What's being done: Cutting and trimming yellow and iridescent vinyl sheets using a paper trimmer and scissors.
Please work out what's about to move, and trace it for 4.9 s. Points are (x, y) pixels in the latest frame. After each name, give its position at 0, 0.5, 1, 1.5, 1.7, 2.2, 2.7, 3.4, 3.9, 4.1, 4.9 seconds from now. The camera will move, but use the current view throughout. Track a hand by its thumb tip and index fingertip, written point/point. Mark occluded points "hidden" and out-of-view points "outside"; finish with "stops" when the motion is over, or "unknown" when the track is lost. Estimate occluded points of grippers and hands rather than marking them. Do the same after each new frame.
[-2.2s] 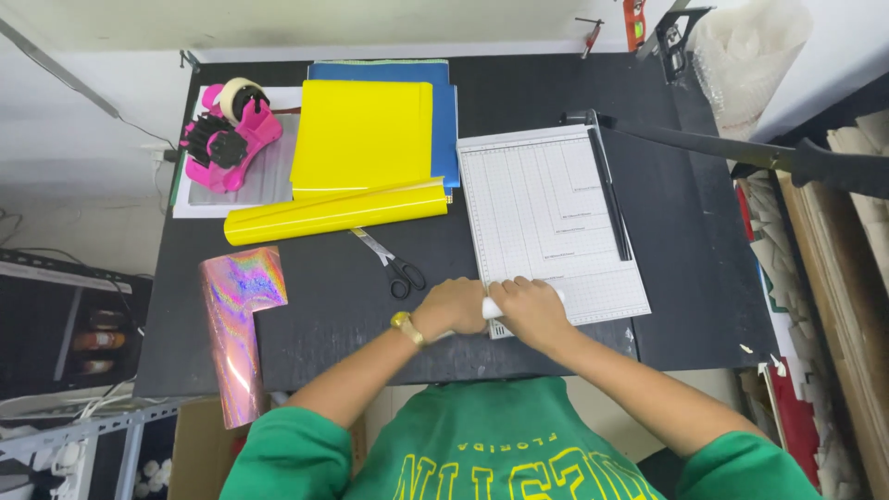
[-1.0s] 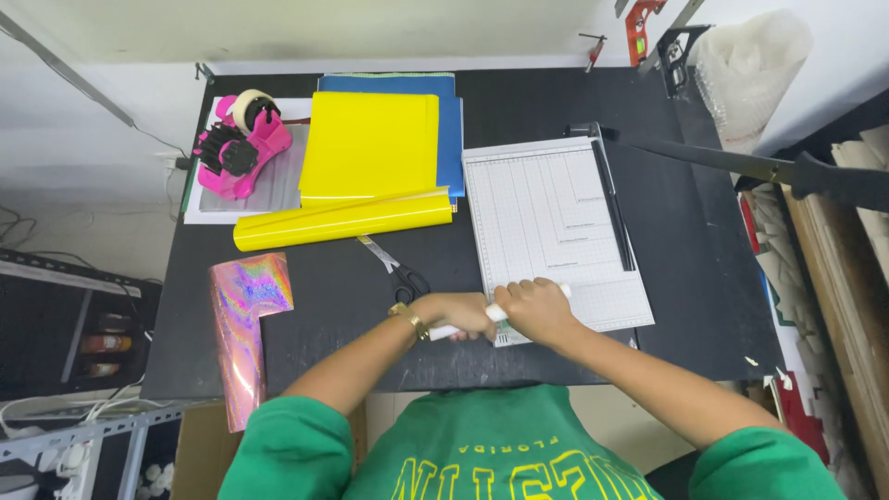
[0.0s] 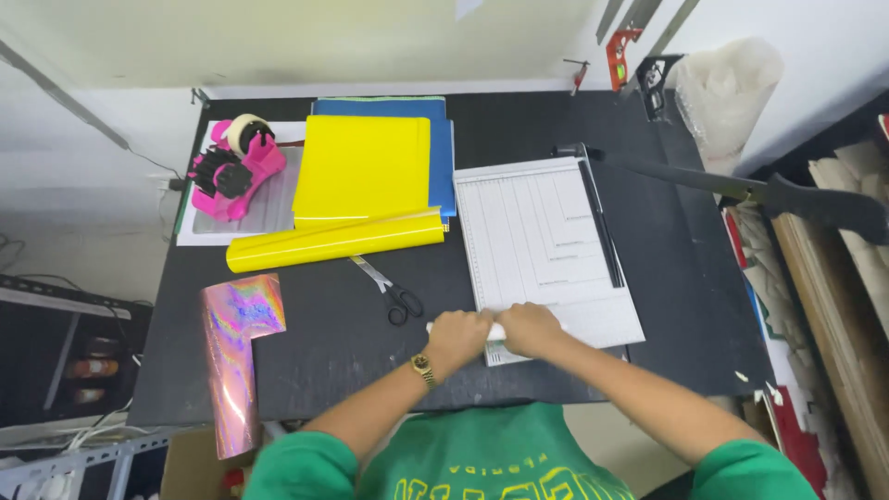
small yellow vinyl sheet: (495, 331) (493, 331) (498, 288) (492, 282) (488, 307) (451, 261) (365, 169) stops
long curled yellow vinyl sheet: (336, 240) (336, 240) (336, 240) (336, 240) (336, 240) (336, 240) (336, 240) (336, 240) (336, 240) (338, 238) (438, 316)
left hand: (483, 330)/(477, 326) (482, 338)/(479, 337) (507, 319)/(487, 288) (466, 346)/(466, 290) (420, 340)/(427, 291) (391, 269)/(372, 247) (312, 150)/(292, 119) (317, 157)/(318, 138) (344, 165)/(347, 152) (354, 218)/(353, 205) (392, 303)/(416, 287)
right hand: (512, 336)/(510, 332) (512, 329)/(511, 326) (500, 299)/(497, 280) (605, 280)/(552, 265) (546, 278)/(546, 267) (505, 235)/(509, 222) (436, 167)/(427, 153) (420, 175)/(414, 161) (419, 176)/(414, 167) (408, 213)/(401, 205) (554, 300)/(533, 276)

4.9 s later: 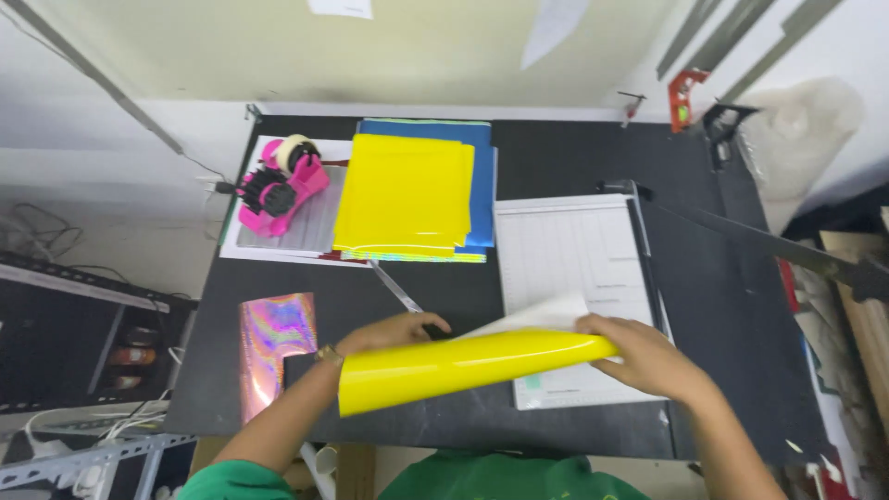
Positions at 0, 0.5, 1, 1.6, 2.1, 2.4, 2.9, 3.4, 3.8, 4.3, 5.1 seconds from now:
long curled yellow vinyl sheet: (472, 364) (621, 386) (622, 402) (627, 407) (601, 391) (574, 384) (614, 395) (578, 403) (599, 385) (653, 389) (674, 410)
black paper trimmer blade arm: (778, 247) (778, 247) (778, 247) (793, 128) (852, 137) stops
left hand: (427, 349)/(452, 332) (582, 469)/(599, 440) (594, 440)/(598, 442) (607, 455)/(608, 455) (623, 445)/(628, 457) (604, 442)/(595, 424) (611, 464)/(658, 421) (645, 449)/(650, 425) (653, 468)/(656, 419) (678, 439)/(670, 402) (626, 356)/(609, 338)
right hand: (598, 364)/(577, 335) (749, 434)/(722, 382) (740, 342)/(779, 285) outside (813, 295)/(817, 270) (759, 355)/(739, 344) (758, 351)/(695, 335) (693, 461)/(674, 390) (671, 402)/(659, 363) (703, 373)/(684, 348) outside/(691, 462)

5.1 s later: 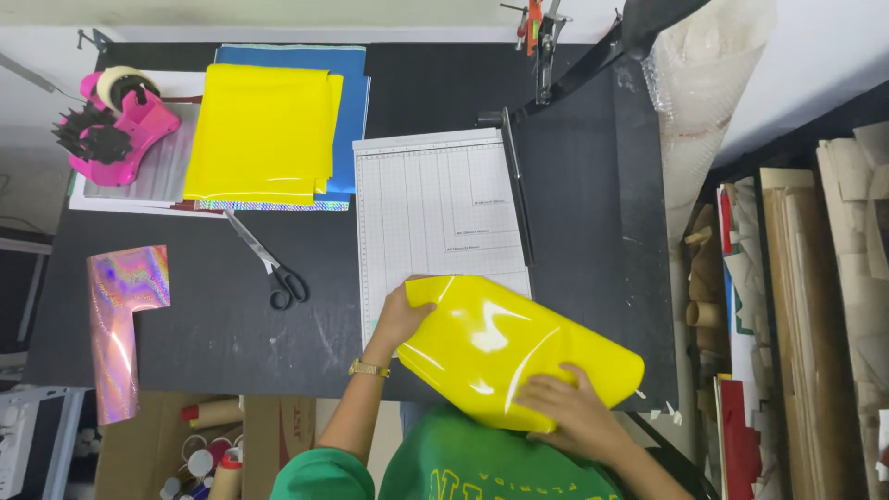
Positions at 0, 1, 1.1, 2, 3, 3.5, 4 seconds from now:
long curled yellow vinyl sheet: (514, 353) (532, 323) (527, 299) (504, 190) (501, 187) (508, 198) (511, 198)
left hand: (444, 301)/(440, 282) (443, 278)/(428, 254) (449, 273)/(454, 257) (467, 184)/(442, 161) (464, 177)/(438, 148) (461, 179)/(466, 147) (489, 178)/(473, 146)
right hand: (531, 439)/(515, 403) (553, 289)/(543, 271) (546, 267)/(537, 253) (512, 135)/(518, 138) (495, 129)/(514, 146) (555, 139)/(559, 117) outside

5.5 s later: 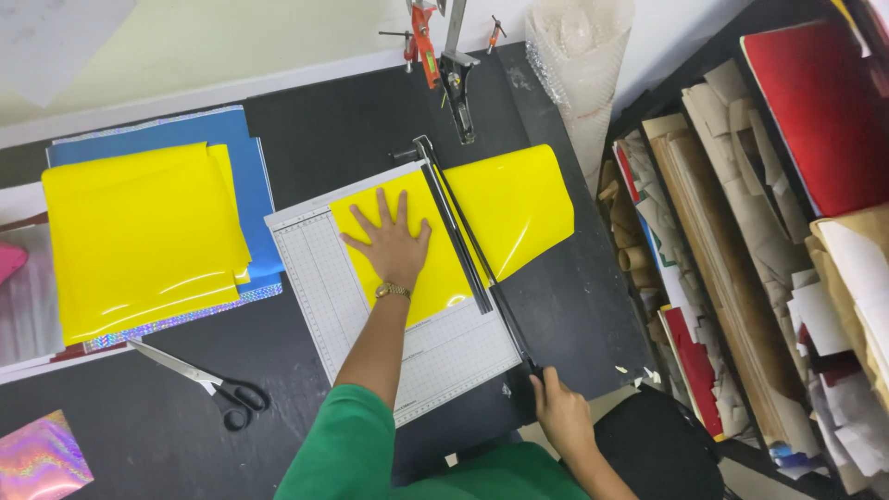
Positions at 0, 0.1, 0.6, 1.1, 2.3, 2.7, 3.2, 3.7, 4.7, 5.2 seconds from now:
long curled yellow vinyl sheet: (400, 250) (400, 251) (402, 251) (409, 293) (378, 384) (338, 433) (278, 450) (292, 499) hidden hidden
yellow vinyl cut piece: (511, 206) (511, 206) (511, 206) (511, 206) (510, 398) (388, 394) (364, 396) (282, 342) (136, 246) (147, 242)
black paper trimmer blade arm: (489, 282) (491, 278) (515, 272) (550, 240) (570, 168) stops
left hand: (428, 218)/(399, 187) (428, 218)/(398, 187) (428, 217)/(398, 187) (423, 260)/(393, 232) (339, 399)/(331, 394) (274, 417)/(313, 403) (290, 453)/(275, 413) outside (153, 288)/(116, 309) (180, 254)/(124, 238)
right hand: (532, 383)/(547, 389) (532, 380)/(547, 387) (570, 383)/(577, 359) (623, 345)/(646, 304) (522, 372)/(500, 374) (374, 412)/(354, 374) (381, 368)/(419, 314) (352, 431)/(363, 444) (113, 161)/(67, 157) (141, 187)/(123, 180)

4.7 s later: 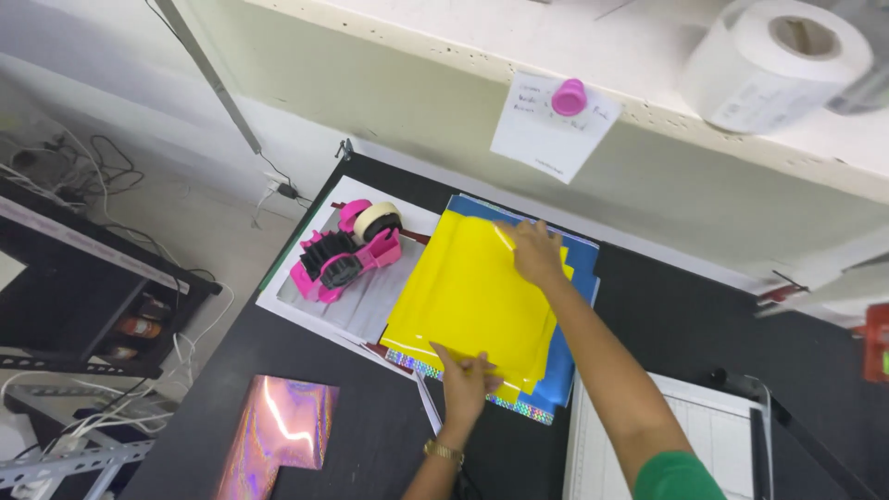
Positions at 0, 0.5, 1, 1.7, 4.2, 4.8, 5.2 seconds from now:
left hand: (483, 353)/(433, 341) (511, 337)/(482, 298) (483, 361)/(463, 320) outside outside unknown
right hand: (520, 244)/(493, 223) (506, 264)/(497, 250) outside outside outside outside outside

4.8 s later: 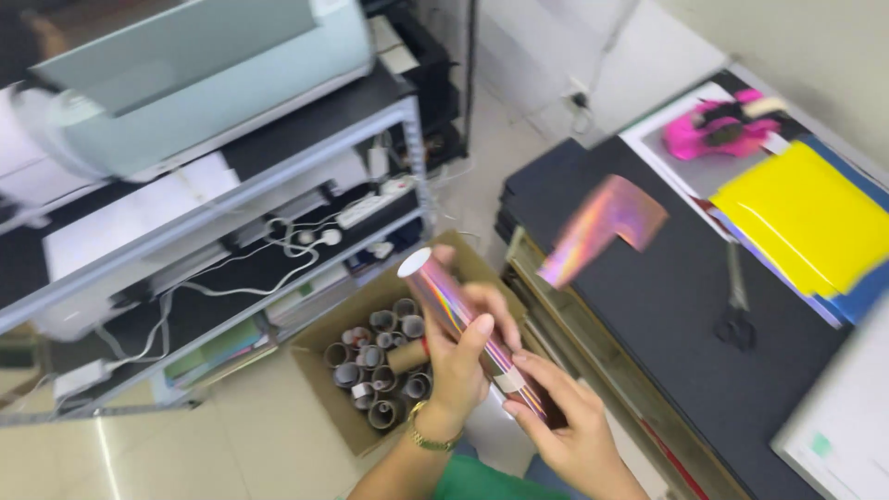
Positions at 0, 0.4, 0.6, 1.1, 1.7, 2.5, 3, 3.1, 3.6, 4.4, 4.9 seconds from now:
pink iridescent vinyl roll: (482, 344) (792, 398) outside outside outside outside outside outside outside outside outside
small beige tape piece: (510, 381) (833, 453) outside outside outside outside outside outside outside outside outside
left hand: (490, 319)/(435, 262) (838, 381)/(814, 342) outside outside outside outside outside outside outside outside outside
right hand: (509, 405)/(517, 360) (798, 458)/(810, 437) outside outside outside outside outside outside outside outside outside

